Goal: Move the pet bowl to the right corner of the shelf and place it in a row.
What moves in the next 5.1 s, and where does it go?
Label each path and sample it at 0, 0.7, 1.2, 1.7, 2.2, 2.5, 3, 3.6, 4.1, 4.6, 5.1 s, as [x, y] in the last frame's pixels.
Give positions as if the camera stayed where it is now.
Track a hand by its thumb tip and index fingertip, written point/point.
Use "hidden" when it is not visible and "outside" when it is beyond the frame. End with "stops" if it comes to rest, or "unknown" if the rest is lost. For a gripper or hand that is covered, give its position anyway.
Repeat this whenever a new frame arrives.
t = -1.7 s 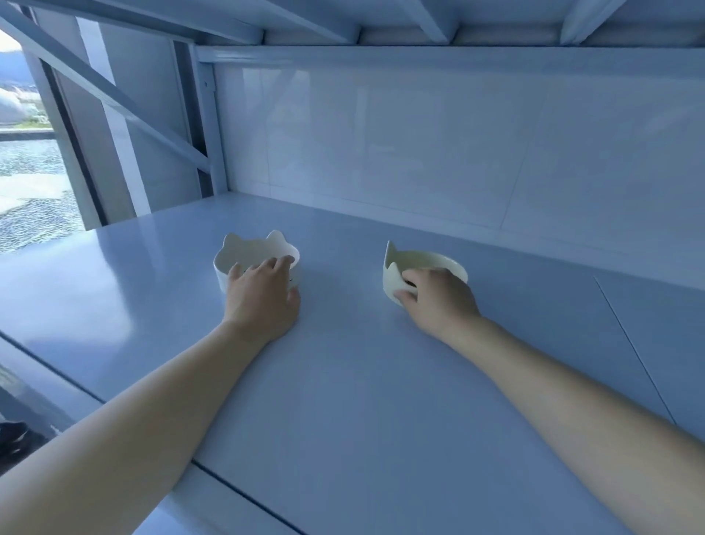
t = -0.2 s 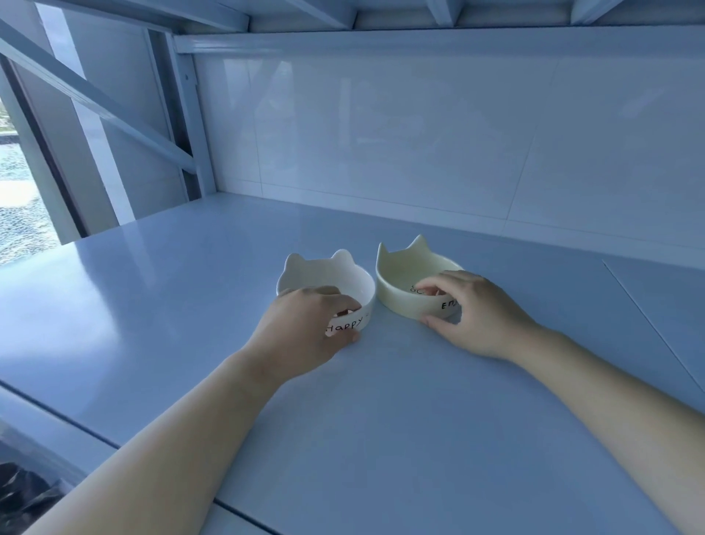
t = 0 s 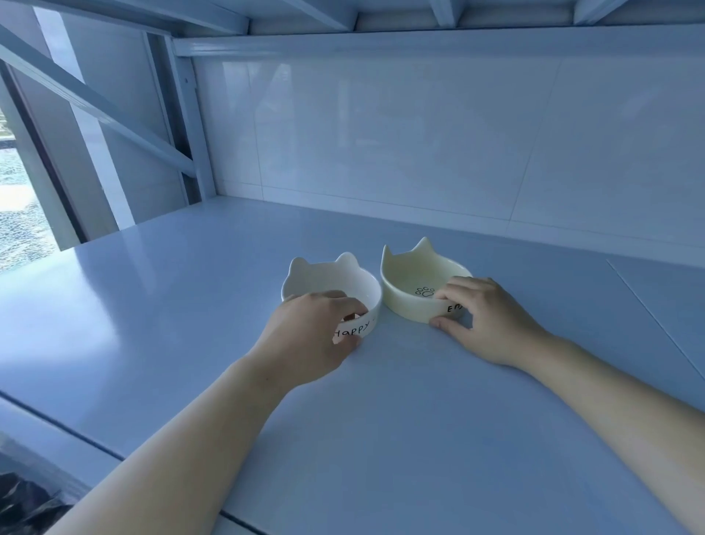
white cat-ear pet bowl: [332, 293] [352, 294] [661, 367] hidden hidden hidden hidden hidden outside outside outside
cream cat-ear pet bowl: [425, 282] [450, 298] outside hidden hidden hidden hidden hidden hidden hidden hidden
left hand: [361, 327]/[366, 308] [373, 318]/[382, 303] [649, 437]/[685, 411] unknown
right hand: [433, 320]/[439, 311] [438, 331]/[445, 321] outside unknown

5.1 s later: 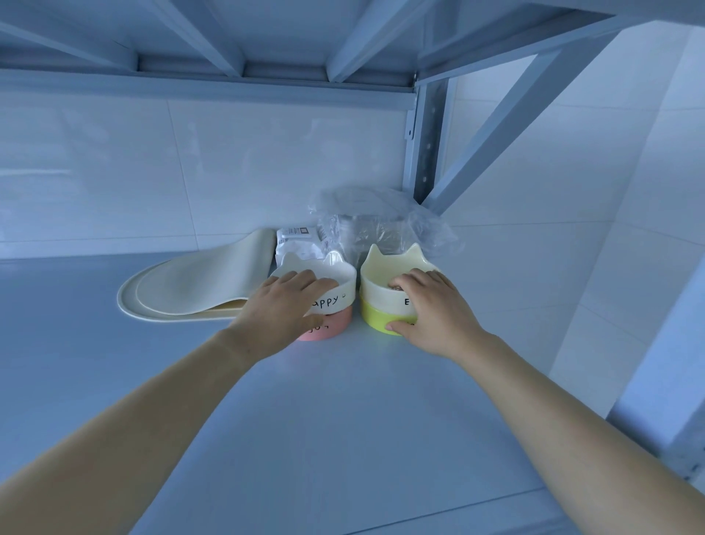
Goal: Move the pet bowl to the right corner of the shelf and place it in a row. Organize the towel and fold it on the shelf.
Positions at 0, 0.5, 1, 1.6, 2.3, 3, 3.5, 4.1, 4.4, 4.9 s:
left hand: [326, 314]/[334, 278] [309, 323]/[292, 262] [303, 322]/[272, 268] [307, 326]/[281, 286] [314, 320]/[281, 257] [313, 313]/[279, 259] [310, 318]/[286, 264] [269, 354]/[253, 315] [156, 419]/[151, 367] unknown
right hand: [387, 325]/[392, 287] [322, 308]/[319, 283] [327, 309]/[331, 295] [318, 310]/[327, 302] [330, 310]/[324, 297] [330, 309]/[316, 293] [326, 307]/[315, 282] [278, 341]/[270, 316] [175, 401]/[171, 367] unknown

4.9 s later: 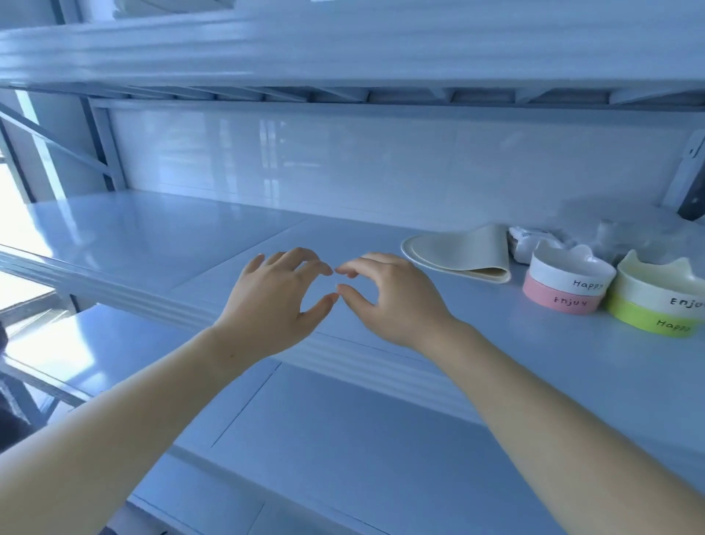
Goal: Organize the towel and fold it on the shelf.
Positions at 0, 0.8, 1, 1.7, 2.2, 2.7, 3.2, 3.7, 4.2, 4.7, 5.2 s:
stack of thin folded white towels: [171, 8] [171, 8] [171, 8] [171, 8] [171, 8] [171, 8] [171, 8] [160, 11] [145, 7] [143, 11] [134, 9]
left hand: [336, 293]/[328, 275] [9, 179]/[42, 160] outside/[1, 129] outside/[1, 19] outside [52, 4]/outside [115, 26]/outside [103, 23]/outside [86, 29]/outside [72, 11]/outside [89, 33]/outside
right hand: [340, 283]/[335, 268] [36, 169]/[45, 156] [9, 140]/[18, 129] outside outside outside outside [132, 5]/outside outside [114, 43]/outside [105, 42]/outside

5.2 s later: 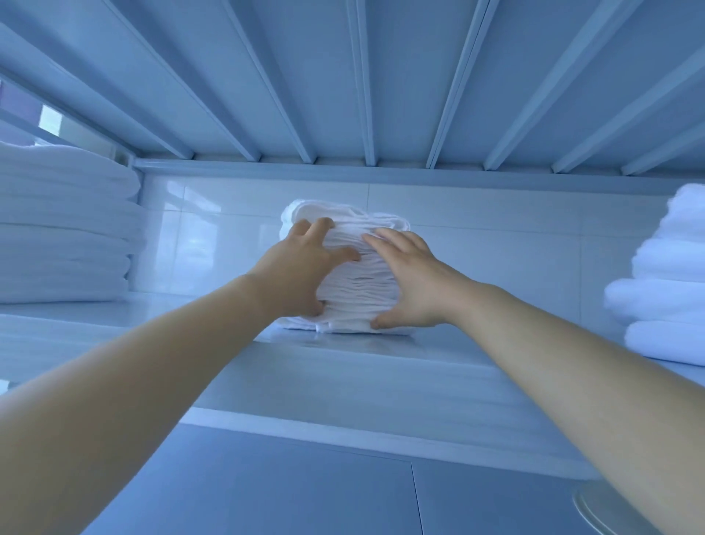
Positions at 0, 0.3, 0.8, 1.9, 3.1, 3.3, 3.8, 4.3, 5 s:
stack of thin folded white towels: [347, 268] [341, 264] [317, 254] [188, 245] [194, 238] [200, 236] [176, 243] stops
left hand: [323, 304]/[361, 248] [304, 290]/[345, 253] [260, 295]/[317, 235] [50, 274]/[104, 224] [34, 271]/[75, 218] [80, 271]/[103, 224] [101, 272]/[122, 244] [358, 301]/[367, 266] outside
right hand: [369, 325]/[363, 229] [364, 313]/[356, 227] [328, 325]/[323, 216] [104, 287]/[99, 209] [68, 290]/[72, 229] [73, 285]/[88, 236] [111, 281]/[146, 238] [377, 304]/[393, 274] outside

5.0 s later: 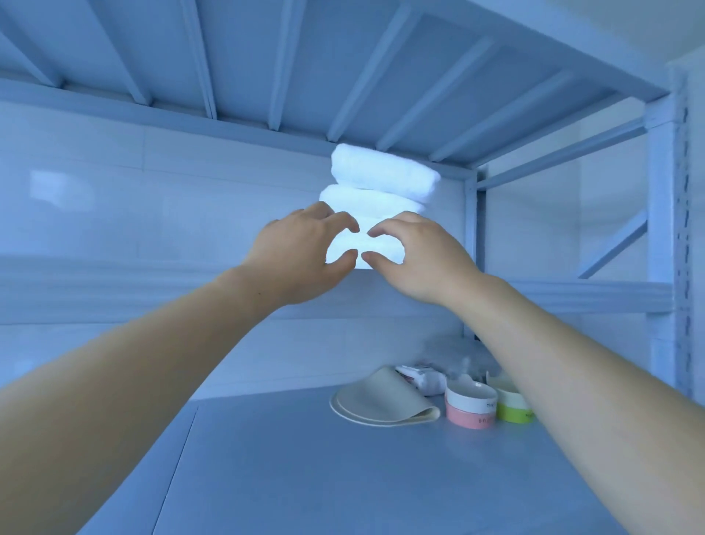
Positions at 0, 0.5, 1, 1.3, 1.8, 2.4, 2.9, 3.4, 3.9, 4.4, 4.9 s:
stack of thick folded white towels: [374, 207] [374, 207] [374, 207] [374, 207] [386, 222] [384, 222] [365, 226] [364, 226] [356, 226] stops
left hand: [354, 246]/[356, 226] [414, 236]/[415, 211] [420, 248]/[427, 216] [432, 235]/[435, 198] [423, 268]/[424, 221] [404, 259]/[416, 213] [372, 253]/[380, 195] [398, 231]/[406, 195] [369, 217]/[385, 197] [372, 229]/[375, 190] [420, 251]/[420, 216]
right hand: [364, 250]/[367, 233] [419, 239]/[420, 224] [420, 235]/[417, 213] [443, 223]/[441, 195] [431, 234]/[434, 186] [432, 237]/[429, 196] [422, 231]/[417, 191] [425, 238]/[423, 211] [427, 231]/[423, 204] [421, 231]/[421, 200] [433, 237]/[424, 217]

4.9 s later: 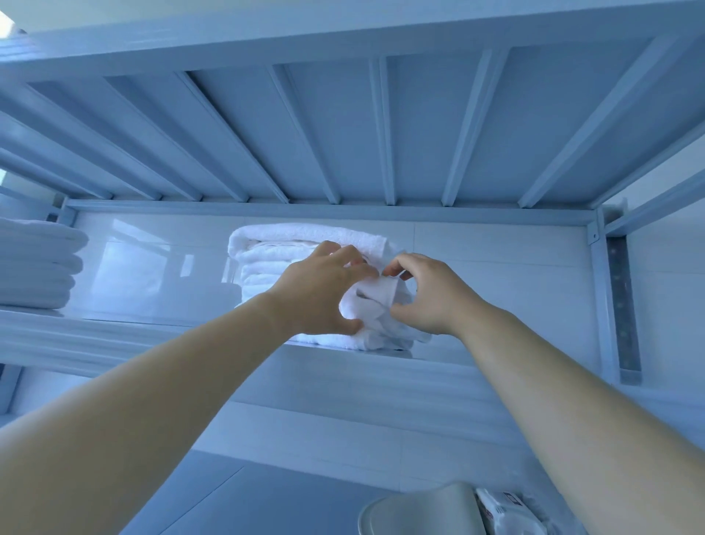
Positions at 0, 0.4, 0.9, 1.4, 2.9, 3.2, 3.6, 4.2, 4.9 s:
stack of thick folded white towels: [328, 289] [320, 288] [318, 288] [292, 286] [282, 285] [279, 284] [240, 280] [117, 266] [96, 262]
left hand: [364, 320]/[375, 275] [289, 307]/[308, 267] [298, 317]/[322, 258] [235, 308]/[258, 264] [221, 307]/[240, 271] [203, 299]/[231, 268] [144, 288]/[175, 265] outside/[21, 249] outside/[4, 246]
right hand: [393, 303]/[383, 277] [368, 312]/[366, 273] [336, 316]/[331, 256] [270, 313]/[273, 245] [259, 318]/[251, 260] [247, 313]/[240, 265] [179, 301]/[179, 260] [17, 286]/[19, 248] outside

